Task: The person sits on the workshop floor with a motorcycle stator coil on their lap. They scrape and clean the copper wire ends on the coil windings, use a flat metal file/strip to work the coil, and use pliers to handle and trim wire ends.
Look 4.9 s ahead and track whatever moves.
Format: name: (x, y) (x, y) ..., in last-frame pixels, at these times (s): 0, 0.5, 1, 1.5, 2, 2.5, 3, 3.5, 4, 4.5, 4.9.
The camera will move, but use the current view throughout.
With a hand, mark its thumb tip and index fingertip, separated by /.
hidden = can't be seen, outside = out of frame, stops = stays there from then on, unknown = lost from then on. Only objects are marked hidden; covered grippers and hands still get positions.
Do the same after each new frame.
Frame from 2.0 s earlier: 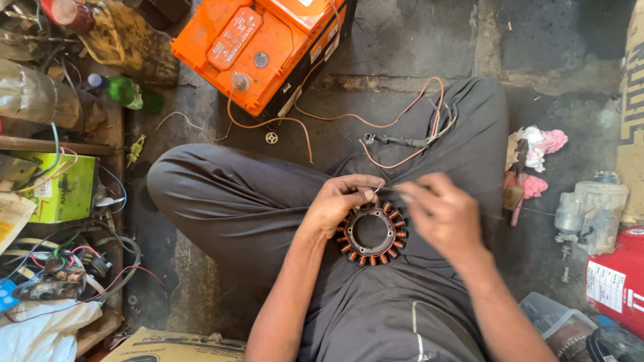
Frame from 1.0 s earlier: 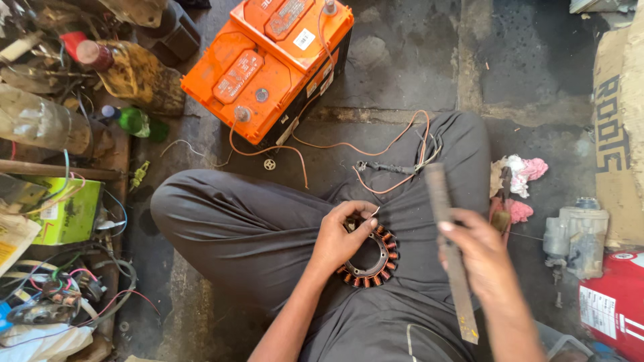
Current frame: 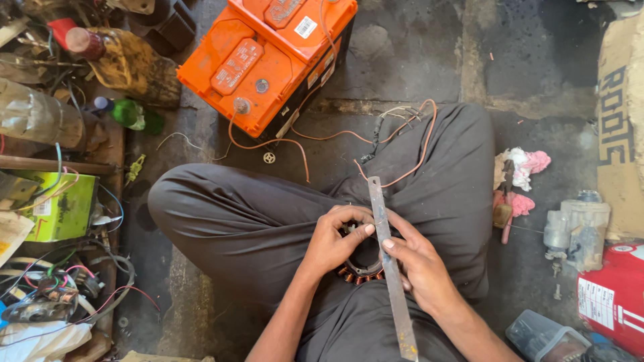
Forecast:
flat metal blade: (392, 268) (429, 255) (425, 259) (392, 249) (399, 251) (439, 240) (405, 263) (404, 246) (404, 246) (392, 255) (440, 246)
right hand: (386, 242)/(378, 213) (422, 241)/(420, 220) (414, 241)/(417, 208) (386, 237)/(387, 209) (393, 237)/(391, 209) (431, 225)/(433, 202) (403, 240)/(401, 213) (407, 233)/(407, 210) (405, 231)/(403, 209) (388, 236)/(384, 211) (435, 242)/(443, 208)

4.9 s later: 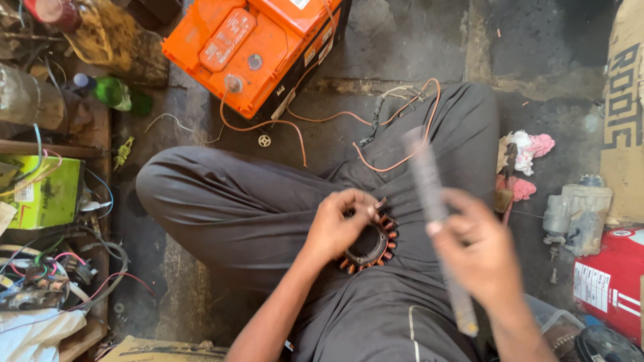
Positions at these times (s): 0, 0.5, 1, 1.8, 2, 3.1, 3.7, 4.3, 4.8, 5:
copper-wound stator coil: (366, 241) (359, 250) (348, 233) (378, 214) (383, 214) (372, 214) (380, 221) stops
flat metal blade: (440, 231) (439, 235) (399, 195) (423, 175) (439, 198) (425, 199) (440, 214) (444, 248) (426, 228) (423, 228)
left hand: (374, 208)/(377, 206) (361, 231)/(361, 214) (342, 237)/(341, 205) (385, 236)/(391, 213) (400, 224)/(402, 196) (399, 218)/(391, 222) (407, 231)/(405, 227) (418, 228)/(408, 232) (412, 230)/(400, 229) (409, 230)/(395, 226)
right hand: (435, 228)/(444, 193) (434, 231)/(432, 208) (402, 214)/(399, 188) (426, 202)/(425, 175) (421, 207)/(419, 185) (396, 215)/(402, 209) (411, 222)/(416, 220) (437, 240)/(446, 207) (430, 236)/(424, 203) (435, 241)/(425, 212)

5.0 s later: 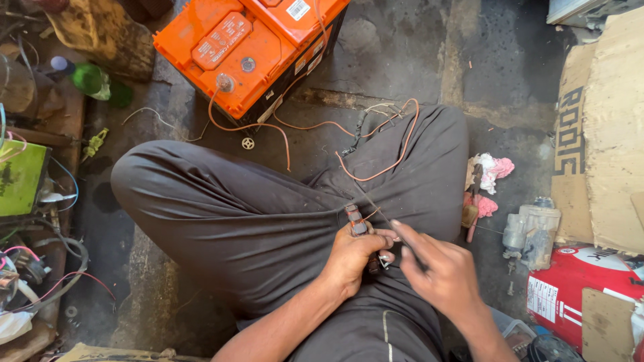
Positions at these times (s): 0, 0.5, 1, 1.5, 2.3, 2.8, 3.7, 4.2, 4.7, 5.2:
copper-wound stator coil: (360, 229) (358, 229) (355, 231) (275, 176) (260, 176) (260, 178) (263, 177) (259, 179) (256, 187) (357, 203)
flat metal blade: (399, 235) (392, 233) (435, 255) (390, 225) stops
left hand: (383, 240)/(370, 235) (381, 236)/(368, 234) (379, 231)/(368, 233) (286, 169)/(300, 178) (261, 164)/(271, 174) (263, 165)/(278, 177) (268, 164)/(273, 170) (263, 163)/(267, 170) (261, 170)/(285, 186) (391, 225)/(379, 207)
right hand: (408, 250)/(400, 222) (405, 253)/(398, 228) (433, 253)/(436, 229) (350, 287)/(334, 257) (279, 309)/(239, 304) (266, 311)/(233, 319) (274, 335)/(222, 319) (286, 341)/(231, 318) (256, 351)/(229, 325) (425, 240)/(424, 226)

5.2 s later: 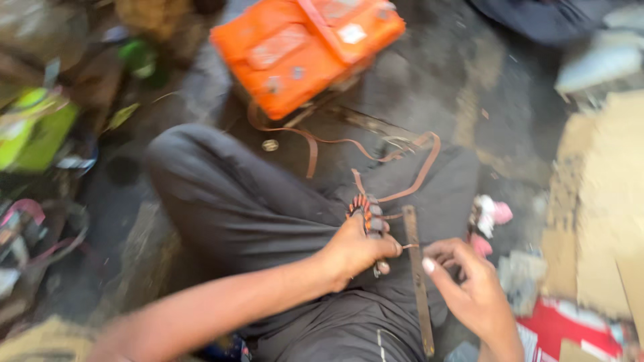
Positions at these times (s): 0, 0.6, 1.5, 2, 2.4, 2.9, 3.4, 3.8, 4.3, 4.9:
copper-wound stator coil: (366, 221) (368, 251) (369, 246) (372, 243) (373, 241) (370, 241) (369, 238) stops
flat metal blade: (419, 280) (419, 280) (419, 280) (417, 275) (429, 264) (418, 253) (456, 278) (427, 268) (422, 253) (439, 274)
left hand: (397, 248)/(386, 229) (394, 277)/(385, 260) (395, 268)/(387, 254) (398, 258)/(390, 248) (403, 259)/(393, 247) (401, 261)/(386, 252) (399, 257)/(384, 246) (397, 259)/(383, 247) (394, 256)/(384, 245) (391, 251)/(380, 241)
right hand: (425, 268)/(426, 255) (417, 279)/(420, 270) (497, 271)/(499, 275) (405, 282)/(419, 268) (423, 266)/(435, 241) (411, 257)/(420, 232) (450, 286)/(467, 259) (421, 276)/(423, 251) (412, 264)/(418, 240) (436, 278)/(450, 256)

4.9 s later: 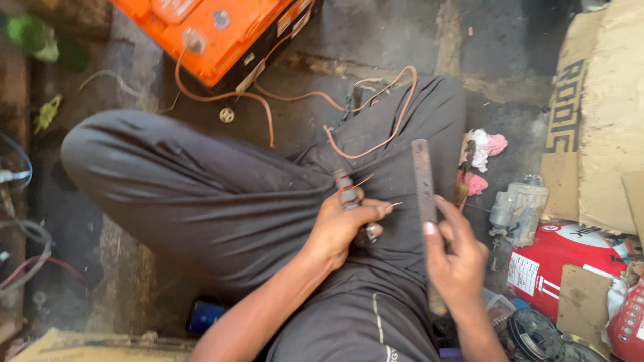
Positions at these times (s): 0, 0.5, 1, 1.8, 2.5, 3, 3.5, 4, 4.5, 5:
copper-wound stator coil: (349, 197) (337, 208) (339, 207) (351, 206) stops
flat metal blade: (429, 225) (396, 242) stops
pink-handled pliers: (463, 176) (463, 176) (484, 179) (523, 246) (446, 226) (441, 229) (444, 233) (444, 231) (448, 233) (444, 228)
left hand: (378, 207)/(366, 199) (367, 225)/(353, 212) (369, 223)/(356, 215) (380, 229)/(372, 219) (383, 229)/(372, 221) (383, 230)/(375, 221) (382, 231)/(375, 218) (380, 233)/(372, 221) stops
right hand: (429, 227)/(442, 202) (456, 195)/(459, 194) (487, 178)/(487, 183) (521, 278)/(522, 269) (484, 236)/(463, 219) (485, 243)/(460, 222) (485, 248)/(465, 229) (486, 242)/(459, 224) (488, 250)/(463, 228) (474, 238)/(455, 221)

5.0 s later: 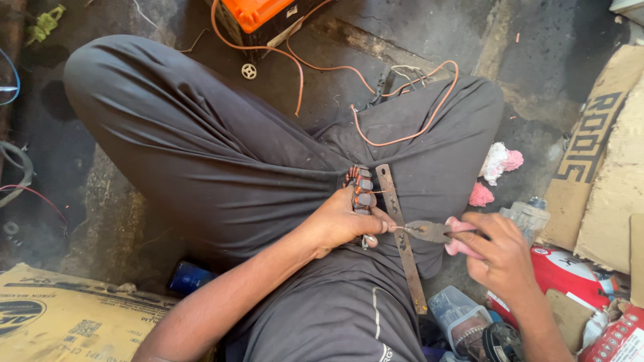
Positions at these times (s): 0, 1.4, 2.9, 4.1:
copper-wound stator coil: (360, 192) (357, 187) (350, 183) (348, 184)
flat metal blade: (401, 239) (412, 214) (402, 212) (395, 199)
pink-handled pliers: (449, 234) (463, 191) stops
left hand: (384, 224)/(375, 216) (390, 207)/(390, 206) (378, 201)/(371, 194) (374, 202)/(363, 197)
right hand: (473, 248)/(458, 229) (412, 201)/(424, 173) (396, 213)/(403, 187) (387, 200)/(397, 175)

